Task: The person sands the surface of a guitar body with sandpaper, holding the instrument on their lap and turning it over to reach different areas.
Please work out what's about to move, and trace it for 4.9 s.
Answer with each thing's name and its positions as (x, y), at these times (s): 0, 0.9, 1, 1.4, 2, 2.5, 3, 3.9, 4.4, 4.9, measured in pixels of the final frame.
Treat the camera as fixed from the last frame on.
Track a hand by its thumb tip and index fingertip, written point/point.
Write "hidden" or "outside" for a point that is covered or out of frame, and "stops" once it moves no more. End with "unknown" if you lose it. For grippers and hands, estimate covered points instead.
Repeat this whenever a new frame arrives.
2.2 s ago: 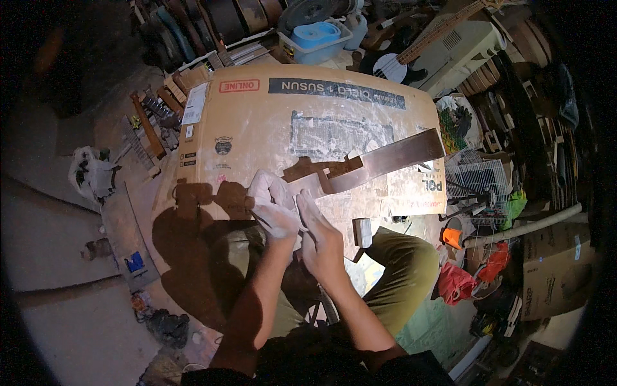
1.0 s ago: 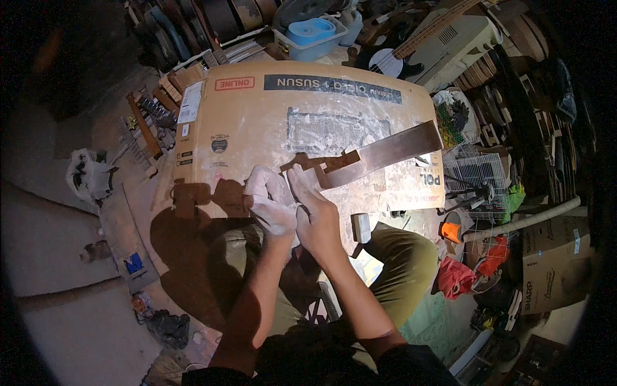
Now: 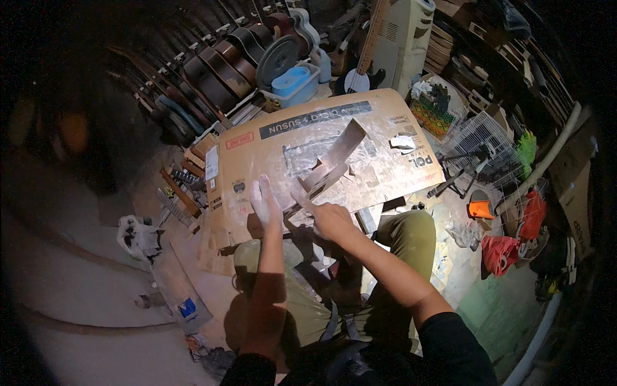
orange-brown wooden guitar body: (324, 176) (315, 171) (313, 173) (310, 178) (304, 178) (313, 177) (323, 190) (321, 186) stops
reddish-brown sandpaper piece: (302, 198) (332, 227) (336, 227) (331, 226) (330, 228) (331, 230) (285, 219) (275, 216) (282, 213) (292, 216)
left hand: (260, 177)/(269, 184) (266, 179)/(258, 184) (263, 181)/(250, 185) (275, 187)/(254, 183) (249, 190)/(251, 189) (283, 196)/(266, 192) (288, 214)/(282, 208) (278, 210)/(280, 204) (281, 209)/(280, 208) (283, 210)/(280, 207)
right hand: (318, 224)/(299, 192) (345, 231)/(330, 220) (343, 231)/(332, 219) (339, 236)/(328, 224) (340, 236)/(328, 228) (337, 237)/(326, 230) (295, 242)/(283, 217) (294, 242)/(275, 215) (294, 233)/(282, 208) (288, 240)/(282, 213)

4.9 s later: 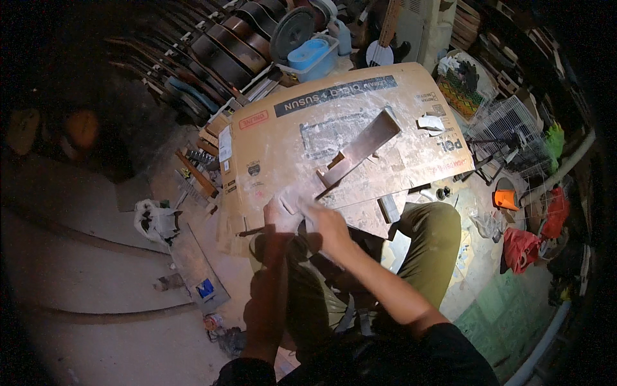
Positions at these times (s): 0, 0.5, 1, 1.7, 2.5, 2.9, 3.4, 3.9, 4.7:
orange-brown wooden guitar body: (341, 169) (340, 168) (340, 168) (335, 163) (334, 161) (333, 157) (341, 154) (343, 148) (337, 157)
reddish-brown sandpaper piece: (306, 207) (313, 205) (306, 200) (303, 204) (303, 201) (326, 197) (322, 172) (320, 170) (298, 191)
left hand: (297, 198)/(294, 193) (302, 201)/(293, 189) (303, 199)/(293, 188) (302, 197)/(294, 185) (299, 194)/(292, 181) (301, 192)/(293, 180) (310, 186)/(296, 180) (310, 180)/(298, 172) (307, 189)/(292, 178)
right hand: (301, 233)/(295, 204) (310, 224)/(300, 200) (312, 227)/(299, 201) (315, 219)/(300, 191) (312, 210)/(297, 191) (333, 211)/(319, 189) (325, 195)/(309, 170) (324, 191)/(310, 164) (315, 200)/(302, 179)

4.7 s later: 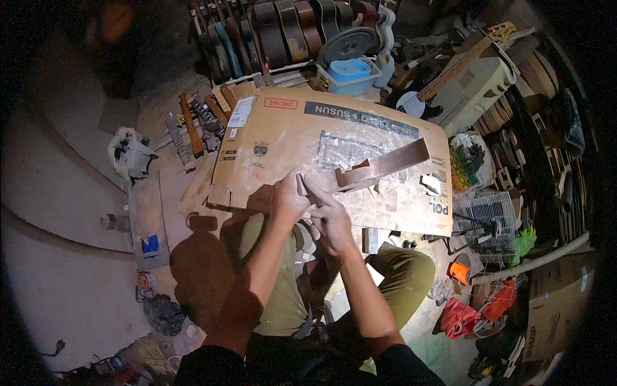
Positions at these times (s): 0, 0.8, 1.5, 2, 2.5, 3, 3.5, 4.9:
orange-brown wooden guitar body: (357, 177) (352, 176) (349, 167) (340, 160) (342, 159) (323, 154) (325, 156) (362, 182)
reddish-brown sandpaper piece: (309, 190) (299, 183) (366, 218) (366, 219) (372, 217) (369, 218) (362, 215) (321, 209)
left hand: (317, 192)/(306, 176) (307, 193)/(302, 179) (303, 159)/(287, 152) (308, 148)/(279, 142) (298, 144)/(273, 137) (273, 124)/(267, 122) (283, 134)/(273, 126) (304, 229)/(303, 225)
right hand: (322, 206)/(317, 181) (313, 202)/(309, 179) (369, 235)/(366, 216) (370, 236)/(364, 217) (372, 235)/(368, 216) (373, 237)/(366, 216) (365, 234)/(360, 215) (312, 229)/(317, 204)

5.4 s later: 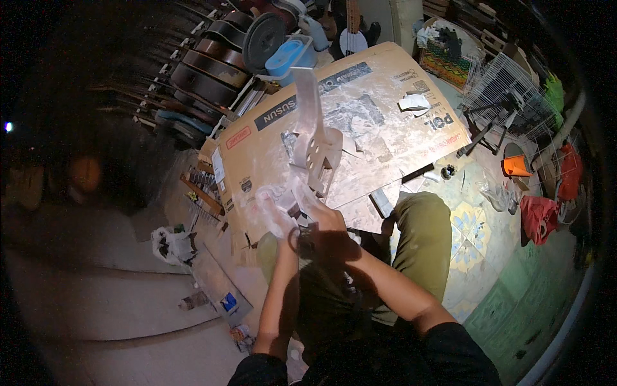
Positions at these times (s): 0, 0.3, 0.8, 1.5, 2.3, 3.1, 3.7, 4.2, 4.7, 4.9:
orange-brown wooden guitar body: (316, 162) (311, 159) (286, 167) (324, 165) stops
reddish-brown sandpaper piece: (302, 196) (309, 178) (360, 173) (364, 180) (329, 204) (346, 205) (349, 209) (351, 208) (360, 215) (354, 222)
small gray sanding block: (382, 203) (382, 203) hidden hidden (379, 194) (362, 208) (358, 217) (363, 219) (371, 225) (366, 231)
left hand: (290, 220)/(292, 215) (248, 189)/(265, 189) (241, 181)/(242, 185) (322, 206)/(345, 221) (319, 211)/(321, 207) (333, 209)/(332, 207) (339, 215)/(342, 206) (344, 213)/(344, 205) (350, 217)/(343, 205) (348, 218)/(339, 208)
right hand: (304, 224)/(295, 204) (327, 201)/(314, 184) (370, 194)/(361, 172) (378, 192)/(372, 184) (375, 206)/(387, 193) (355, 213)/(351, 199) (350, 209)/(343, 201) (357, 200)/(347, 207) (367, 205)/(351, 213) (362, 214)/(346, 218)

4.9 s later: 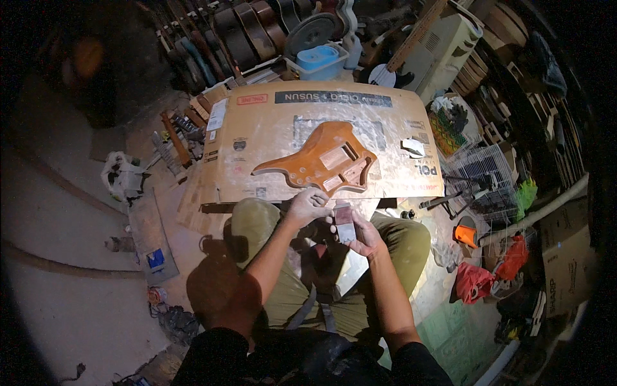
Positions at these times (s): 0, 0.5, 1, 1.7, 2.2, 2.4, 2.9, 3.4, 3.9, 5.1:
orange-brown wooden guitar body: (324, 159) (327, 160) (316, 157) (320, 156) (322, 154) (321, 154) (322, 155) (321, 155) (321, 156) (323, 173)
reddish-brown sandpaper piece: (342, 215) (376, 203) (369, 197) (356, 188) (359, 179) (346, 195) (360, 178) (355, 194) (351, 195) (371, 178)
small gray sanding block: (345, 229) (376, 207) (371, 199) (357, 192) (360, 184) (347, 201) (362, 183) (356, 198) (352, 200) (373, 181)
left hand: (330, 212)/(324, 201) (333, 197)/(330, 188) (314, 178)/(310, 167) (327, 179)/(318, 147) (326, 181)/(319, 146) (326, 180)/(319, 146) (328, 179)/(318, 146) (329, 178)/(320, 145) (329, 178)/(320, 145) (316, 172)/(291, 159)
right hand: (353, 210)/(334, 209) (374, 201)/(376, 195) (365, 199)/(374, 193) (355, 197)/(353, 185) (361, 187)/(360, 177) (348, 202)/(347, 192) (360, 185)/(362, 176) (357, 196)/(357, 188) (352, 201)/(352, 193) (371, 183)/(381, 173)

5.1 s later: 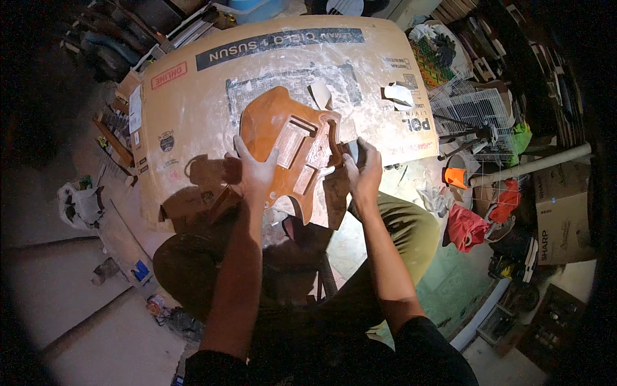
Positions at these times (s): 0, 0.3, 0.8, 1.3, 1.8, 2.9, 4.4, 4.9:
reddish-brown sandpaper piece: (349, 151) (334, 167) (316, 203) (320, 192) (318, 194) (317, 186) (336, 175) (313, 191)
small gray sanding block: (352, 154) (335, 175) (316, 209) (320, 199) (319, 201) (318, 195) (335, 183) (311, 200)
left hand: (275, 148)/(239, 137) (278, 150)/(248, 127) (277, 149)/(250, 127) (262, 153)/(238, 130) (280, 149)/(249, 127) stops
right hand: (349, 157)/(362, 142) (335, 172)/(340, 163) (315, 201)/(319, 193) (318, 200)/(320, 188) (323, 206)/(321, 193) (321, 199)/(320, 183) (337, 181)/(341, 166) (314, 200)/(311, 188)

